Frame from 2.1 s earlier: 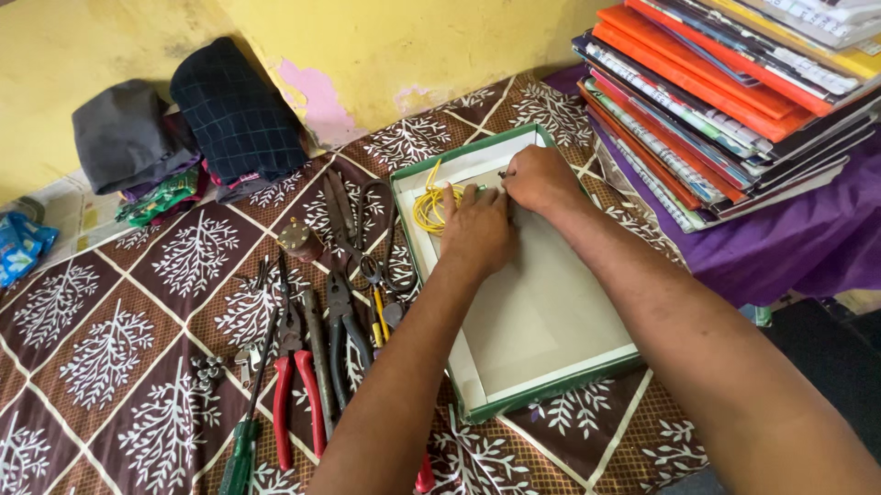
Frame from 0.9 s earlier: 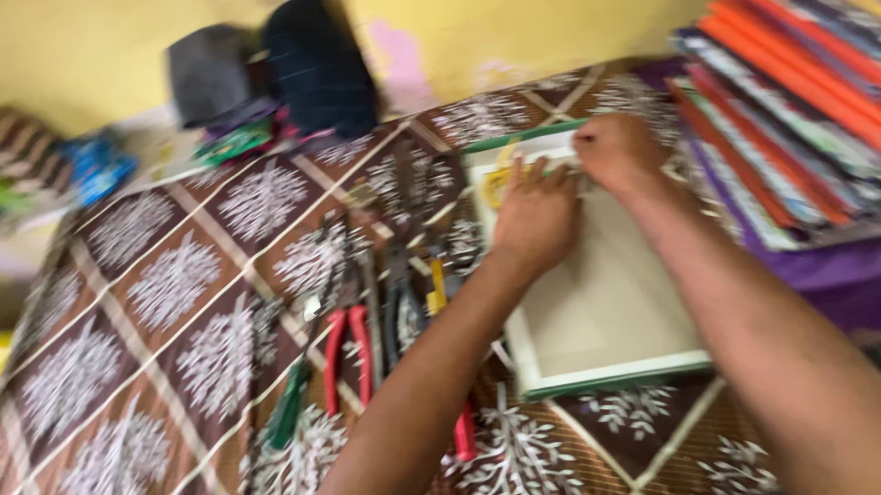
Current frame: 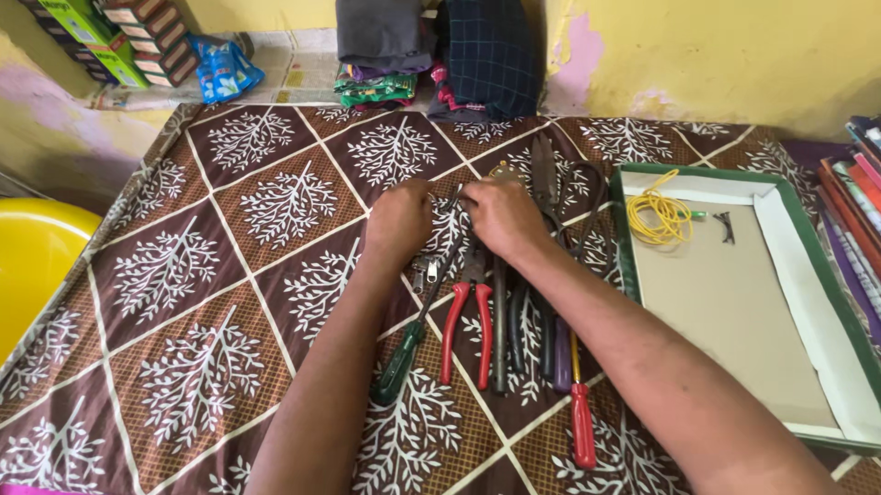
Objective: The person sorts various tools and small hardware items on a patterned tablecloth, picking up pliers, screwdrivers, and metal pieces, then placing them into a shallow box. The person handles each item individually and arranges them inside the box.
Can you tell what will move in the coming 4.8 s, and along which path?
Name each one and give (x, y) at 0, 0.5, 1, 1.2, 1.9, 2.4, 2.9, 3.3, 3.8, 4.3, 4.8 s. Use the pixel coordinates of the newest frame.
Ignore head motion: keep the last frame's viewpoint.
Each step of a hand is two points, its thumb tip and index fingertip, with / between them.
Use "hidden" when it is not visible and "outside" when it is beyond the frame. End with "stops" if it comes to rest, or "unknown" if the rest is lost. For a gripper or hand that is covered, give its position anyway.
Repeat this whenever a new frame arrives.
few thin dark nails: (456, 197) (456, 197) (442, 203) (447, 189) (433, 200) (433, 190) (432, 180) (433, 178) (434, 166) (479, 149) (704, 156)
left hand: (425, 197)/(427, 194) (425, 215)/(432, 189) (414, 206)/(422, 204) (411, 206)/(416, 200) (393, 188)/(404, 179) (395, 183)/(405, 173) (424, 184)/(427, 176) (424, 182)/(424, 171) (423, 172)/(425, 159) (453, 173)/(453, 156) (484, 183)/(485, 170)
right hand: (469, 204)/(462, 197) (443, 215)/(450, 204) (454, 212)/(452, 204) (457, 201)/(453, 187) (445, 210)/(432, 201) (440, 205)/(439, 202) (435, 181)/(434, 179) (434, 185)/(433, 187) (436, 174)/(434, 174) (496, 153)/(491, 144) (721, 166)/(718, 154)

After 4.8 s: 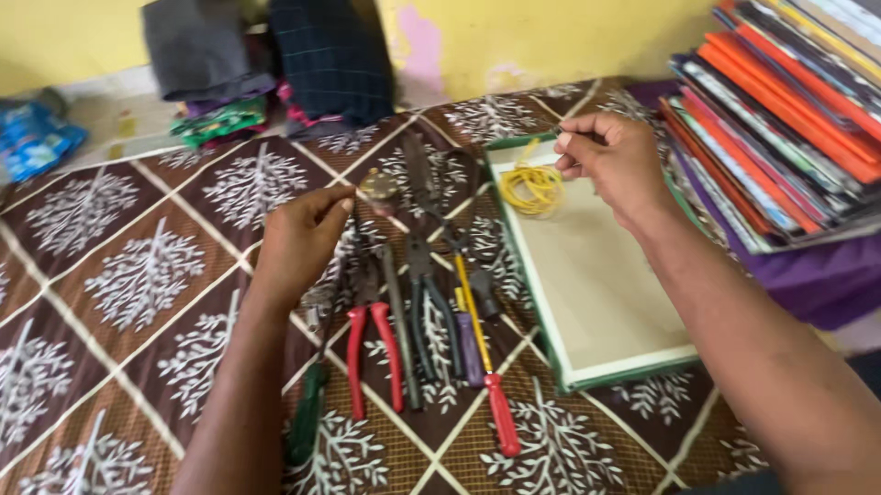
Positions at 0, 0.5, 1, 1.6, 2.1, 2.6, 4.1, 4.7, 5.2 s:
few thin dark nails: (553, 132) (626, 166) (605, 180) (601, 188) hidden hidden (563, 200) stops
left hand: (348, 205)/(349, 190) (611, 234)/(616, 206) (624, 234)/(607, 201) (629, 235)/(607, 201) (624, 231)/(612, 202) (359, 221)/(360, 203) (274, 248)/(272, 244) (279, 248)/(279, 236) (279, 247)/(279, 236)
right hand: (565, 140)/(561, 129) (642, 173)/(637, 166) (629, 184)/(624, 179) (629, 180)/(615, 162) (626, 158)/(624, 142) (497, 167)/(488, 151) (325, 221)/(314, 217) (336, 238)/(319, 234) (328, 234)/(318, 232)

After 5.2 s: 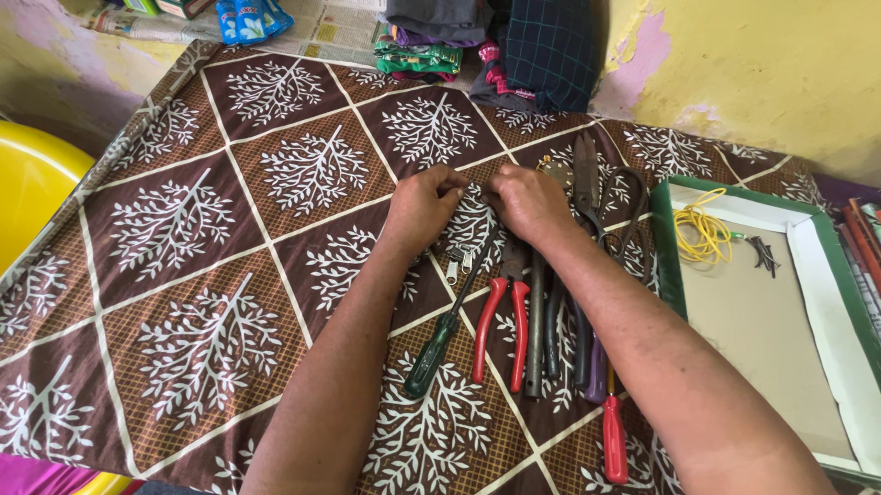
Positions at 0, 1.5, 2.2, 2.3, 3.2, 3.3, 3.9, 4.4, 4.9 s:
bunch of dark metal nails: hidden (476, 164) (466, 170) (465, 170) (468, 172) (468, 173) (480, 166) (589, 172) (817, 244)
left hand: (460, 193)/(462, 182) (466, 169)/(468, 169) (462, 171)/(465, 172) (463, 172)/(464, 173) (466, 172)/(466, 172) (467, 173)/(466, 172) (473, 175)/(470, 173) (584, 180)/(581, 180) (817, 251)/(794, 258)
right hand: (498, 198)/(490, 192) (487, 174)/(486, 169) (520, 207)/(511, 197) (517, 204)/(508, 196) (515, 198)/(492, 186) (512, 196)/(491, 186) (500, 178)/(489, 161) (597, 180)/(594, 162) (834, 247)/(823, 230)

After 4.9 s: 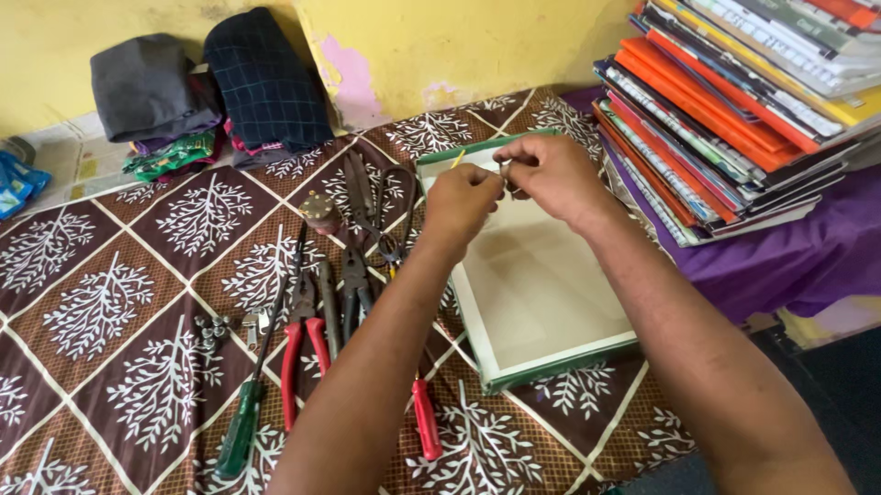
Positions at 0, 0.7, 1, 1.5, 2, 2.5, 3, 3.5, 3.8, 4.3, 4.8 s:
bunch of dark metal nails: (504, 172) (531, 177) (527, 178) (534, 187) stops
left hand: (500, 179)/(499, 190) (532, 184)/(513, 201) (532, 187)/(511, 199) (517, 185)/(513, 188) (520, 189)/(522, 184) (521, 192)/(528, 184) (518, 185)/(524, 167) (410, 223)/(425, 201) (272, 279)/(274, 266) (278, 312)/(267, 299) (253, 312)/(249, 306)
right hand: (508, 170)/(498, 160) (541, 179)/(534, 171) (540, 183)/(534, 175) (555, 179)/(547, 169) (546, 187)/(539, 177) (545, 187)/(538, 178) (542, 163)/(538, 163) (471, 155)/(475, 155) (368, 223)/(359, 215) (318, 279)/(290, 269) (288, 275)/(294, 263)

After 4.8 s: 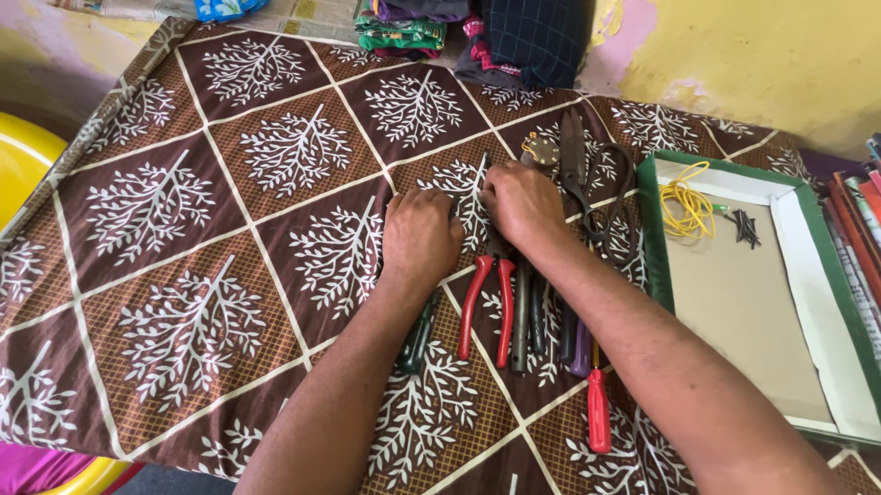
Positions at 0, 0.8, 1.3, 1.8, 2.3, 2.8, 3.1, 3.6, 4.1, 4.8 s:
slim black pointed metal piece: (483, 168) (451, 161) (545, 175) (782, 209) (766, 234) (767, 230) (759, 227) (752, 227) (761, 225) (770, 232)
left hand: (449, 220)/(445, 211) (473, 190)/(472, 187) (571, 201)/(570, 185) (786, 256)/(812, 228) (761, 278)/(763, 242) (760, 279)/(761, 244) (760, 282)/(765, 244) (760, 281)/(764, 245) (763, 284)/(770, 245) (674, 249)/(684, 211)
right hand: (483, 197)/(493, 189) (479, 188)/(474, 167) (588, 215)/(587, 181) (822, 251)/(827, 221) (811, 264)/(796, 241) (803, 259)/(798, 242) (787, 258)/(783, 245) (791, 258)/(786, 244) (799, 248)/(795, 235) (738, 235)/(728, 216)

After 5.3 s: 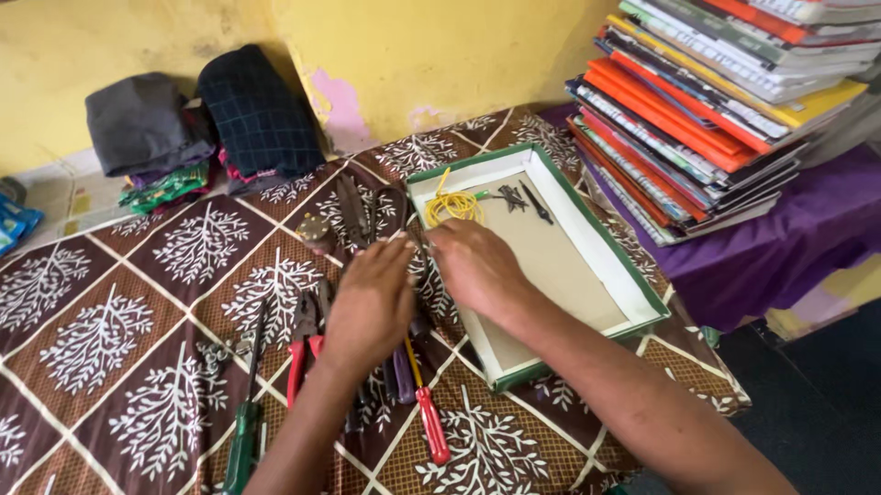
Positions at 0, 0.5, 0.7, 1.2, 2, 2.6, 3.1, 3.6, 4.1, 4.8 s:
silver zipper pull: (225, 354) (225, 354) (225, 354) (225, 354) (225, 354) (215, 356) (225, 340) (258, 306) (263, 303) (262, 279)
left hand: (407, 280)/(407, 246) (470, 283)/(468, 257) (472, 278)/(468, 253) (320, 301)/(318, 267) (201, 366)/(203, 350) (209, 374)/(201, 351) (217, 378)/(205, 351) (223, 357)/(216, 334) (223, 341)/(225, 335) (254, 300)/(247, 294)
right hand: (437, 248)/(431, 236) (495, 271)/(500, 238) (496, 271)/(501, 241) (403, 263)/(402, 227) (265, 351)/(231, 343) (233, 365)/(230, 340) (232, 340)/(230, 331) (259, 288)/(252, 287) (257, 293)/(248, 285) (257, 284)/(260, 277)

